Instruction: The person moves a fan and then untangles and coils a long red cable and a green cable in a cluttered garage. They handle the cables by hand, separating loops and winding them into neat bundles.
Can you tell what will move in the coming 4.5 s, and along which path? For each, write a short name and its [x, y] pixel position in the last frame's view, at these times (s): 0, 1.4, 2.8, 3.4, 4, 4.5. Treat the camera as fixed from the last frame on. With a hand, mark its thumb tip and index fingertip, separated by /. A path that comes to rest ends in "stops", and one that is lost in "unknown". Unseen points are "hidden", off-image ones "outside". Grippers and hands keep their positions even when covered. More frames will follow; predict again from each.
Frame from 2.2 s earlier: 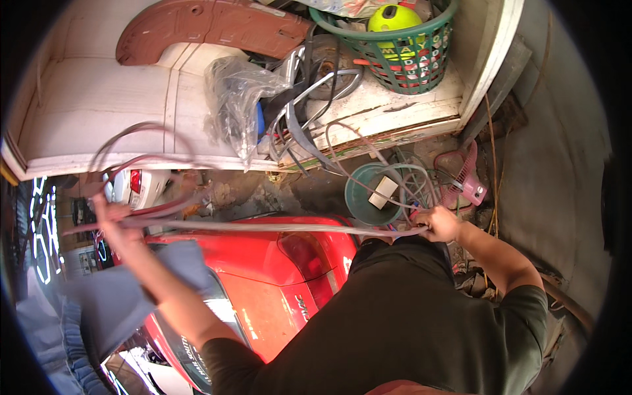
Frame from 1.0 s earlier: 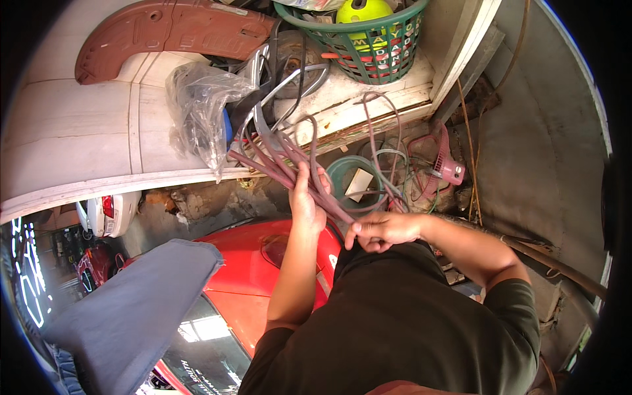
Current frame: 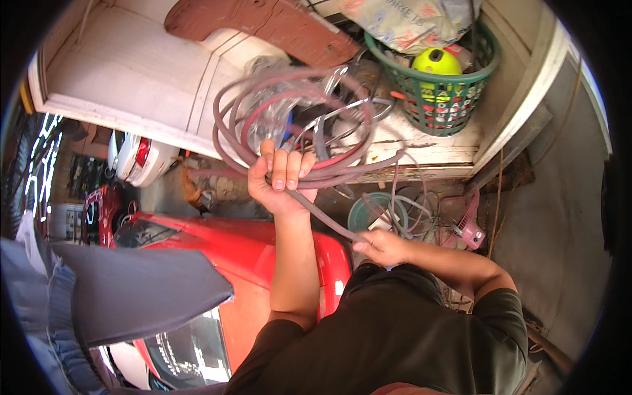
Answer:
long red cable: [294, 133] [138, 213] [262, 190] [145, 250] [277, 188] [279, 175]
right hand: [356, 245]/[361, 247] [424, 40]/[430, 51] [332, 238]/[334, 230] [420, 219]/[424, 212] [298, 216]/[292, 202] [319, 208]/[305, 189]

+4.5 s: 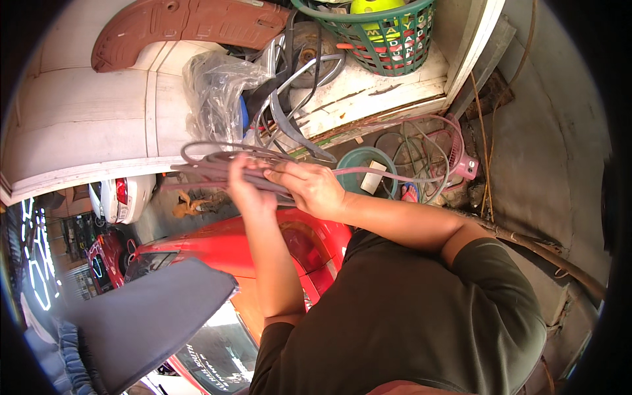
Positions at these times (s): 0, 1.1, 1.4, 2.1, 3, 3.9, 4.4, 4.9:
long red cable: [242, 170] [225, 221] [206, 225] [225, 180] [235, 169] [325, 101] [317, 123] [340, 131]
left hand: [238, 159]/[236, 163] [229, 247]/[212, 227] [220, 225]/[220, 228] [251, 197]/[244, 197] [215, 186]/[214, 185] [277, 187]/[275, 166] [270, 168]/[266, 155] [290, 174]/[292, 165]
right hand: [294, 189]/[272, 176] [307, 35]/[311, 50] [294, 16]/[306, 2] [338, 74]/[348, 73] [356, 201]/[361, 198] [346, 150]/[339, 149] [343, 162]/[320, 155] [345, 155]/[329, 147]

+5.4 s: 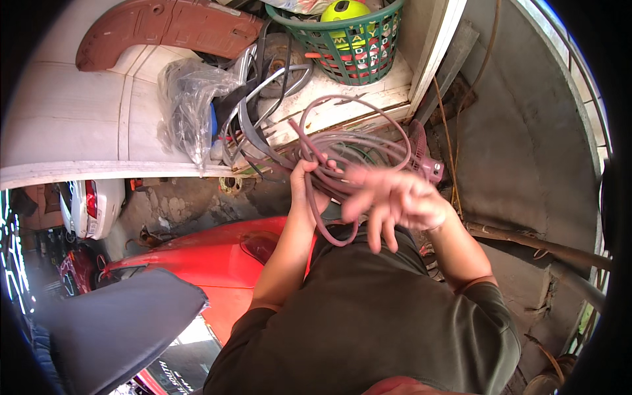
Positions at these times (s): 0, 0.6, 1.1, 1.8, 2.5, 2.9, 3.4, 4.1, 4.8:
long red cable: [346, 158] [327, 204] [282, 212] [263, 200] [248, 199] [255, 188] [254, 178] [224, 157] [171, 174]
left hand: [314, 162]/[323, 156] [297, 188]/[301, 189] [271, 194]/[276, 187] [282, 217]/[279, 192] [274, 187]/[293, 174] [283, 172]/[297, 166] [303, 165]/[309, 163] [192, 150]/[197, 147] [197, 164]/[168, 150]
right hand: [393, 188]/[353, 170] [334, 202]/[340, 196] [317, 208]/[325, 198] [324, 190]/[335, 181] [296, 260]/[269, 203] [292, 214]/[277, 203] [262, 232]/[256, 223] [321, 95]/[280, 89] [258, 164]/[237, 142]

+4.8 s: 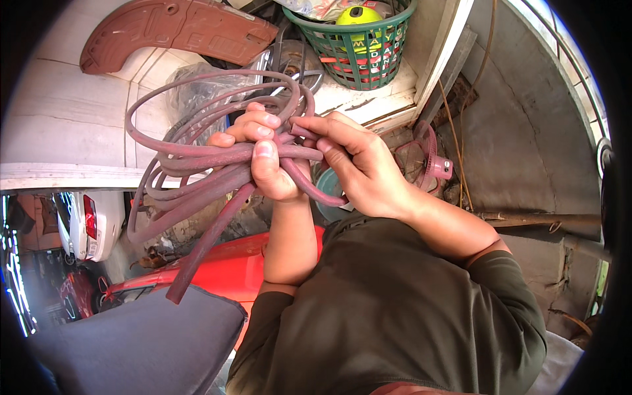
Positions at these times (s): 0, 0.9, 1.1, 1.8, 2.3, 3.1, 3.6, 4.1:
long red cable: [222, 158] [241, 148] [236, 143] [272, 139] [261, 156] [336, 108] [476, 104] [496, 164]
left hand: [260, 145]/[221, 128] [250, 113]/[249, 103] [245, 107]/[267, 96] [262, 102]/[295, 99] [293, 110]/[285, 101] [367, 88]/[377, 84] [478, 81]/[488, 99] [485, 204]/[487, 194]
right hand: [327, 147]/[302, 124] [300, 149]/[302, 128] [293, 136]/[294, 101] [341, 87]/[316, 87] [357, 90]/[328, 99] [419, 82]/[408, 74] [484, 109]/[501, 92] [488, 195]/[519, 157]

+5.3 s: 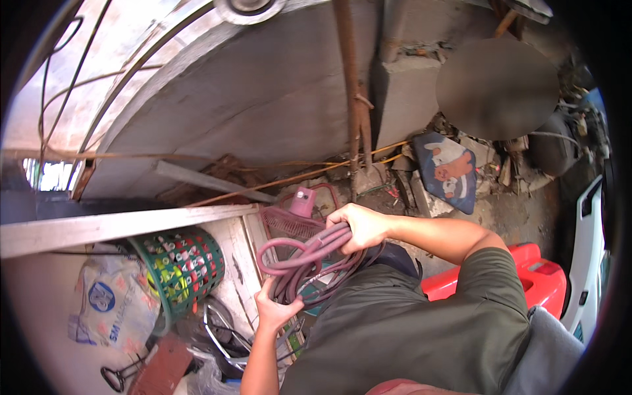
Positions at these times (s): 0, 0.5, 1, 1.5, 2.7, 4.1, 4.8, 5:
long red cable: [311, 262] [332, 236] [336, 235] [332, 274] [469, 185] [472, 152] [528, 139] [498, 152]
left hand: [301, 298]/[287, 277] [332, 275]/[329, 261] [316, 287]/[308, 271] [297, 328]/[286, 308] [457, 203]/[441, 180] [481, 174]/[461, 135] [523, 152]/[516, 121] [485, 158]/[475, 135]
right hand: [345, 254]/[337, 242] [349, 204]/[341, 192] [360, 204]/[350, 188] [378, 260]/[371, 237] [490, 189]/[499, 175] [480, 148]/[489, 134] [539, 146]/[547, 131] [513, 162]/[518, 139]

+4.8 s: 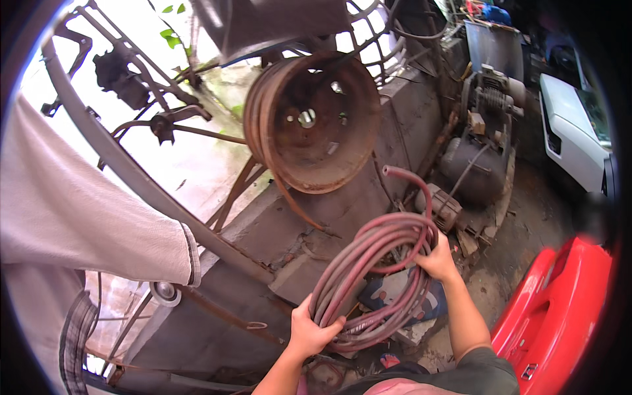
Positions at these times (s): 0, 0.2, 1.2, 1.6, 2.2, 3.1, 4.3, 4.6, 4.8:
long red cable: [373, 279] [357, 310] [304, 364] outside [304, 391] [356, 371] [394, 312] [404, 300] [409, 305]
left hand: [344, 316]/[333, 291] [326, 336]/[317, 320] [286, 390]/[280, 374] outside outside [336, 394]/[330, 387] outside/[309, 385] outside outside
right hand: [412, 255]/[416, 227] [393, 295]/[391, 267] [343, 348]/[339, 341] [329, 390]/[323, 387] [321, 376]/[319, 359] [379, 364]/[366, 350] [421, 305]/[422, 299] [421, 304]/[433, 289] [409, 334]/[416, 323]

